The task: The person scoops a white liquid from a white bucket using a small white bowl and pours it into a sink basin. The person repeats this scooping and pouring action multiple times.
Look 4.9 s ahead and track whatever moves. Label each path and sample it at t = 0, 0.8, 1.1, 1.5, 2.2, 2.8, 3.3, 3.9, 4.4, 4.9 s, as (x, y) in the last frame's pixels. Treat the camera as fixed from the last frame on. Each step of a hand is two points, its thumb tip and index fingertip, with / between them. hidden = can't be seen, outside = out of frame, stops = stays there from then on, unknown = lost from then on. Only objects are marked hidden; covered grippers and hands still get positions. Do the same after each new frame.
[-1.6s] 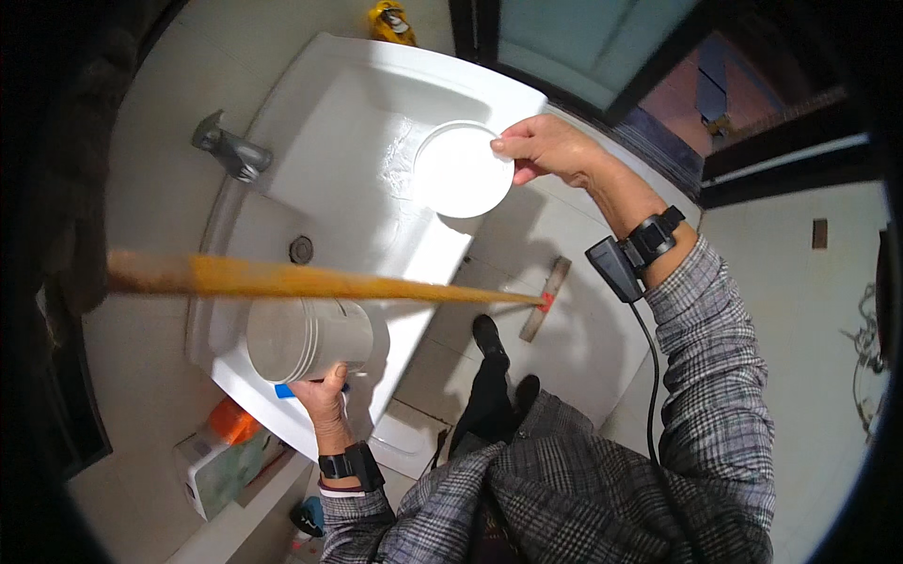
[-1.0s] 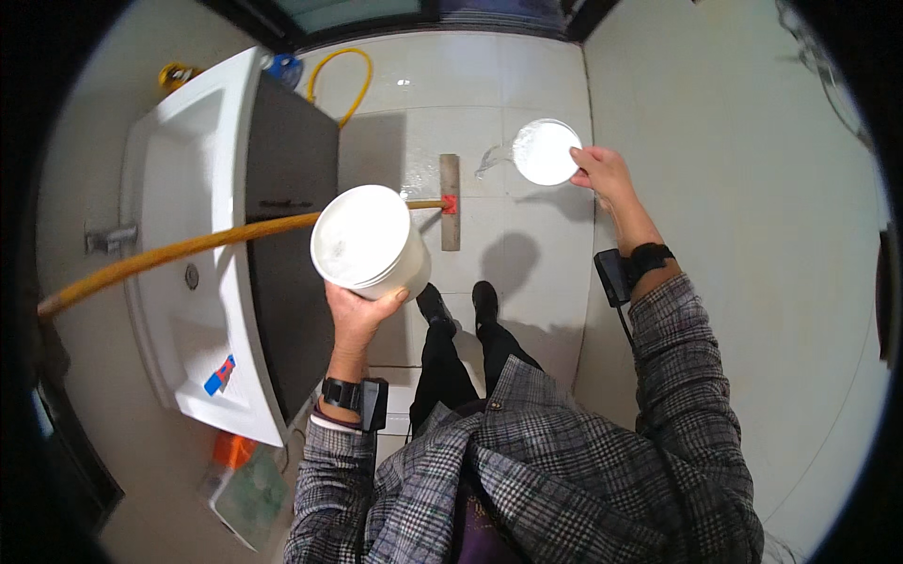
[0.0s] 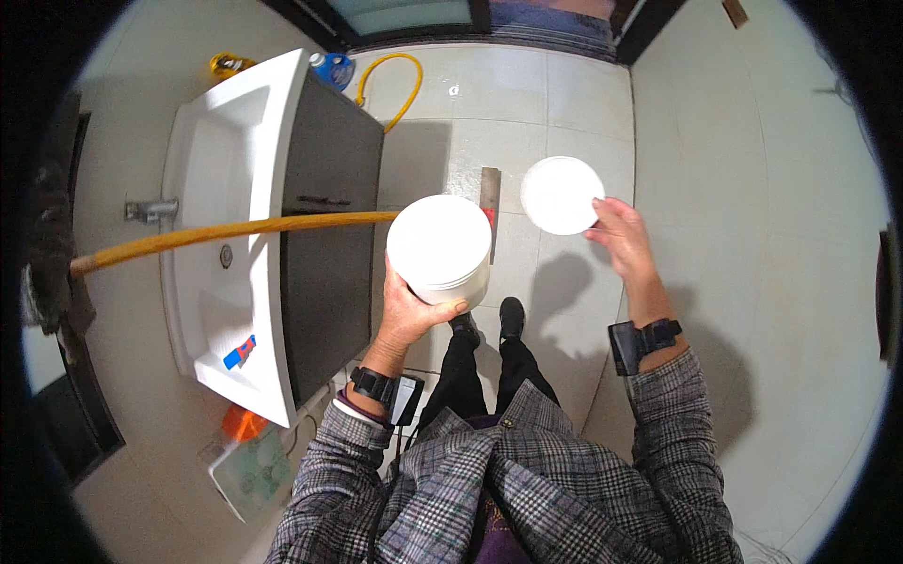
white plastic bucket: (439, 252) (244, 370) (214, 352) (205, 350) (204, 351) (313, 395) (418, 396) (424, 413) (371, 433) (244, 394)
shallow round white bowl (lid): (562, 195) (233, 296) (236, 242) (277, 186) (228, 256) (318, 320) (449, 291) (473, 252) (409, 260) (238, 300)
left hand: (469, 305)/(416, 234) (276, 391)/(238, 366) (238, 369)/(213, 352) (222, 365)/(207, 344) (221, 367)/(206, 346) (349, 420)/(309, 389) (448, 420)/(393, 392) (455, 429)/(404, 412) (409, 454)/(369, 430) (293, 415)/(239, 395)
right hand: (599, 201)/(592, 204) (235, 277)/(248, 277) (232, 231)/(248, 227) (270, 179)/(286, 168) (226, 238)/(241, 239) (319, 304)/(336, 302) (456, 280)/(465, 283) (480, 252)/(490, 242) (428, 254)/(436, 253) (247, 287)/(261, 288)

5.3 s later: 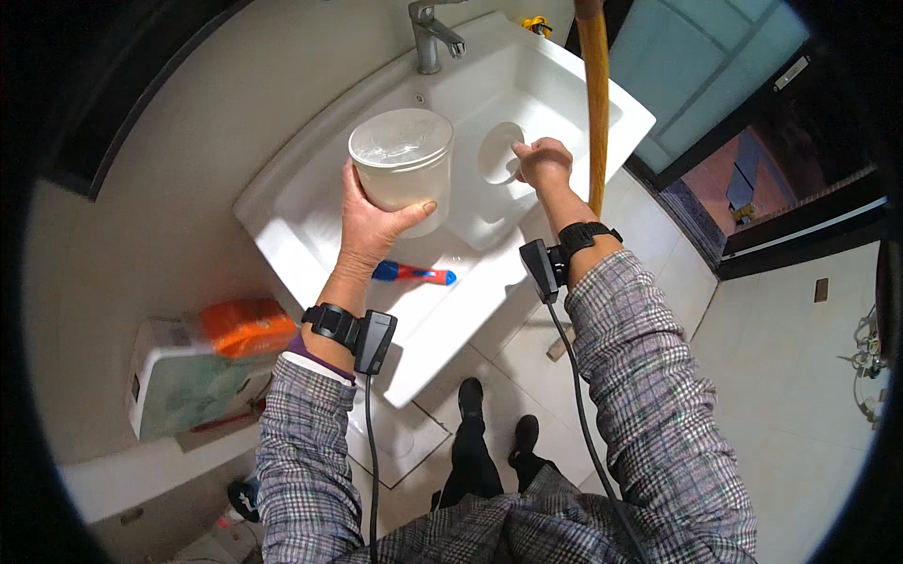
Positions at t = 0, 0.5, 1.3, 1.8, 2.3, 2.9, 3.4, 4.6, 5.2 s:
white plastic bucket: (404, 168) (428, 148) (392, 173) (435, 233) (521, 384) (531, 435) (446, 323) (319, 131) (308, 131)
shallow round white bowl (lid): (501, 152) (525, 166) (462, 171) (540, 237) (550, 481) (513, 553) (575, 409) (451, 123) (401, 147)
left hand: (435, 206)/(373, 148) (443, 186)/(395, 132) (410, 213)/(372, 166) (425, 301)/(429, 229) (492, 438)/(520, 363) (504, 474)/(538, 414) (434, 384)/(437, 311) (330, 163)/(303, 122) (320, 163)/(293, 124)
right hand: (513, 143)/(529, 157) (528, 160)/(544, 167) (482, 165)/(484, 179) (569, 249)/(563, 257) (553, 497)/(549, 495) (516, 555)/(510, 563) (586, 430)/(578, 429) (455, 118)/(470, 127) (411, 142)/(419, 152)

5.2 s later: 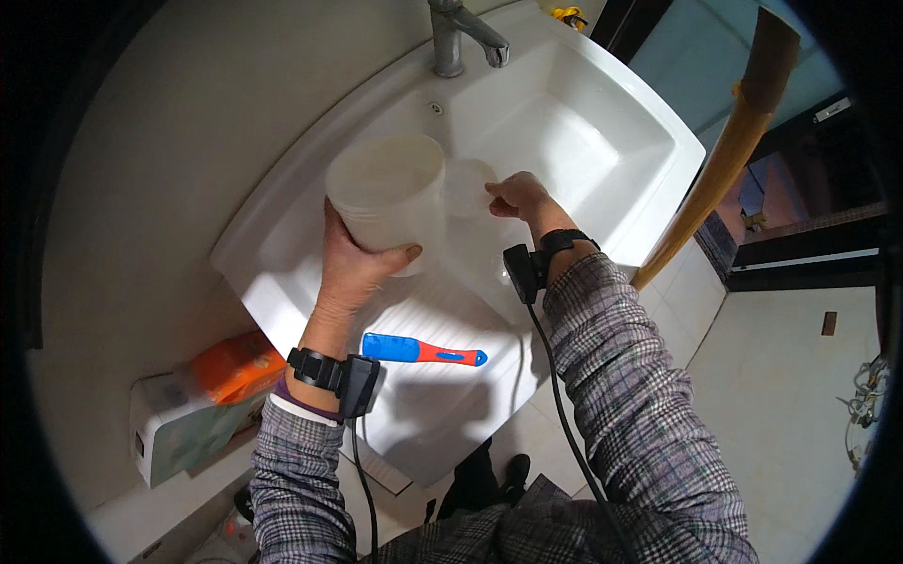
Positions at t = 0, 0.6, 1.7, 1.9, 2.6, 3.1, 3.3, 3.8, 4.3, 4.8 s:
white plastic bucket: (387, 197) (385, 418) (429, 512) (422, 518) (391, 558) (399, 491) (413, 395) (430, 322) (396, 321) (379, 367)
shallow round white bowl (lid): (470, 188) (541, 286) (473, 423) (485, 430) (548, 448) (489, 258) (499, 234) (506, 221) (440, 248) (409, 233)
left hand: (416, 249)/(357, 183) (439, 485)/(374, 410) (455, 527)/(416, 508) (450, 532)/(410, 515) outside/(379, 547) (458, 517)/(375, 478) (467, 422)/(377, 379) (475, 347)/(391, 309) (451, 342)/(364, 314) (447, 398)/(346, 371)
right hand: (483, 183)/(491, 195) (594, 296)/(588, 294) (482, 420)/(487, 427) (495, 426)/(499, 433) (579, 471)/(570, 448) (500, 253)/(511, 261) (500, 229)/(517, 233) (514, 216)/(528, 220) (447, 240)/(455, 250) (439, 227)/(448, 230)

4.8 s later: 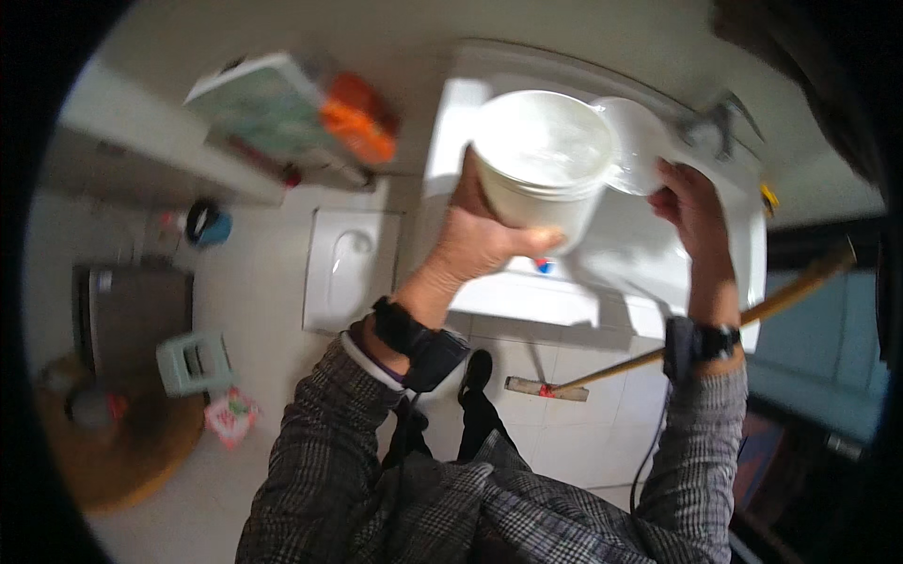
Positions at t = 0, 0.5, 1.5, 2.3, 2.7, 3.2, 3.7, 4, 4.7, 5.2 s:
white plastic bucket: (545, 165) (344, 227) (276, 225) (617, 91) (639, 122) (623, 109) (585, 64) (488, 82) (259, 330) (233, 312)
shallow round white bowl (lid): (635, 145) (414, 164) (383, 139) (674, 157) (685, 186) (636, 157) (645, 94) (611, 73) (304, 264) (248, 235)
left hand: (557, 244)/(507, 141) (368, 269)/(316, 213) (290, 242)/(266, 224) (625, 136)/(602, 67) (645, 159)/(633, 99) (627, 147)/(608, 87) (606, 107)/(564, 48) (506, 157)/(440, 59) (276, 342)/(252, 331) (249, 319)/(225, 315)
right hand: (659, 165)/(652, 177) (438, 160)/(441, 171) (397, 133)/(401, 142) (687, 162)/(687, 177) (694, 188)/(696, 204) (646, 157)/(641, 170) (664, 98)/(658, 109) (638, 78)/(635, 95) (309, 252)/(321, 254) (252, 226)/(263, 228)

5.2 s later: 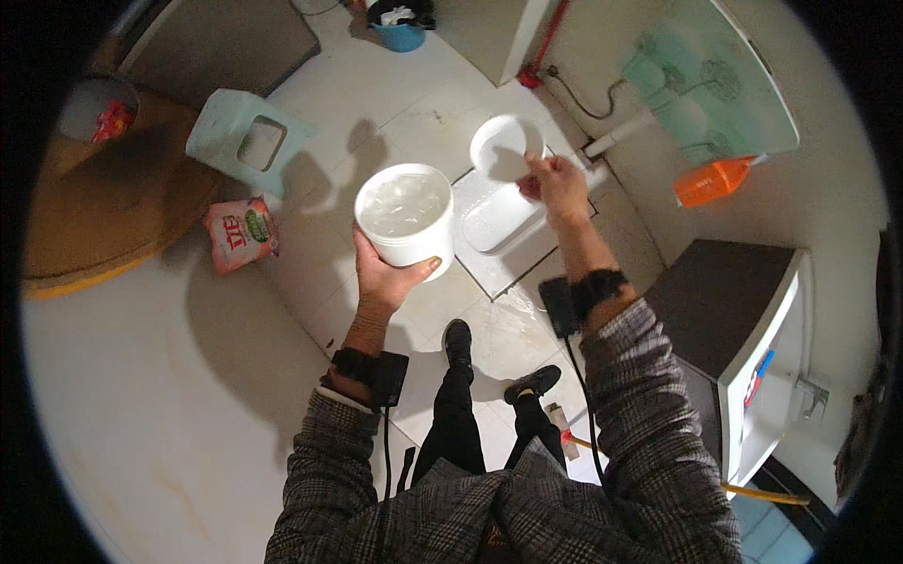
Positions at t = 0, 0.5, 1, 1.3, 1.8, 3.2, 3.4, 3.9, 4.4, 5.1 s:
white plastic bucket: (406, 220) (680, 300) (784, 392) (768, 388) (769, 379) (443, 370) (373, 357) (387, 323) (684, 361) (765, 387)
shallow round white bowl (lid): (506, 148) (734, 316) (751, 406) (734, 411) (727, 369) (504, 336) (442, 281) (453, 250) (735, 366) (734, 402)
left hand: (436, 261)/(380, 206) (656, 360)/(682, 291) (769, 419)/(790, 378) (754, 408)/(778, 372) (754, 399)/(777, 363) (469, 406)/(414, 354) (407, 383)/(354, 352) (423, 352)/(363, 314) (656, 416)/(681, 354) (748, 411)/(772, 367)
right hand: (531, 153)/(533, 165) (744, 346)/(735, 347) (756, 415)/(748, 417) (736, 414)/(732, 421) (728, 373)/(721, 377) (525, 337)/(526, 336) (455, 279)/(466, 279) (480, 258)/(485, 256) (740, 396)/(732, 384) (736, 411)/(730, 417)

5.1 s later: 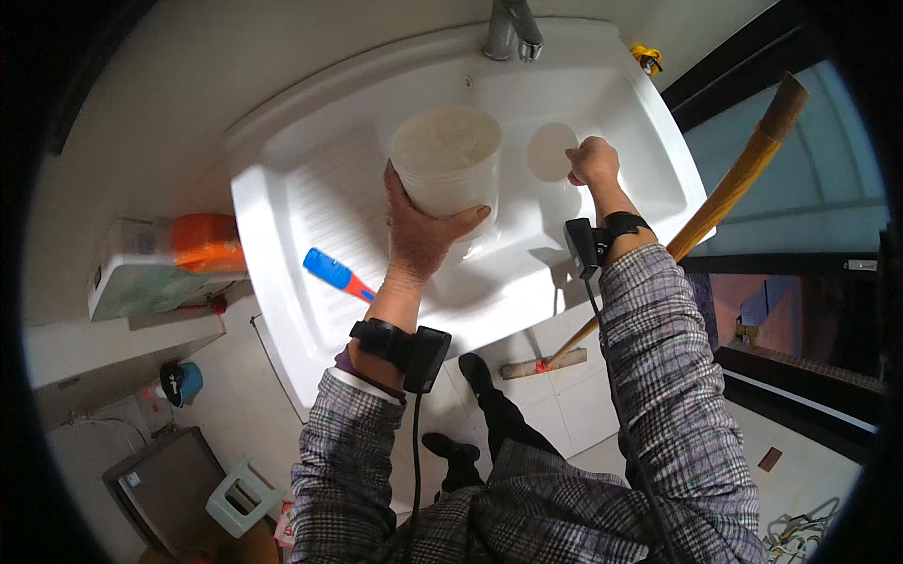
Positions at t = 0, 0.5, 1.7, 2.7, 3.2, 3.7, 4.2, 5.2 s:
white plastic bucket: (446, 165) (448, 164) (344, 502) (349, 562) (293, 461) (390, 245) (410, 217) (280, 478)
shallow round white bowl (lid): (553, 152) (519, 170) (354, 422) (299, 490) (414, 225) (556, 166) (497, 191) (347, 417)
left hand: (484, 213)/(409, 150) (483, 205)/(422, 154) (388, 516)/(319, 504) (368, 561)/(346, 561) (349, 491)/(289, 455) (441, 303)/(362, 234) (452, 270)/(387, 216) (342, 506)/(287, 470)
right hand: (569, 151)/(579, 159) (540, 169)/(545, 177) (358, 421)/(362, 405) (299, 484)/(307, 477) (452, 233)/(457, 233) (572, 164)/(583, 168) (520, 186)/(524, 193) (367, 408)/(382, 396)

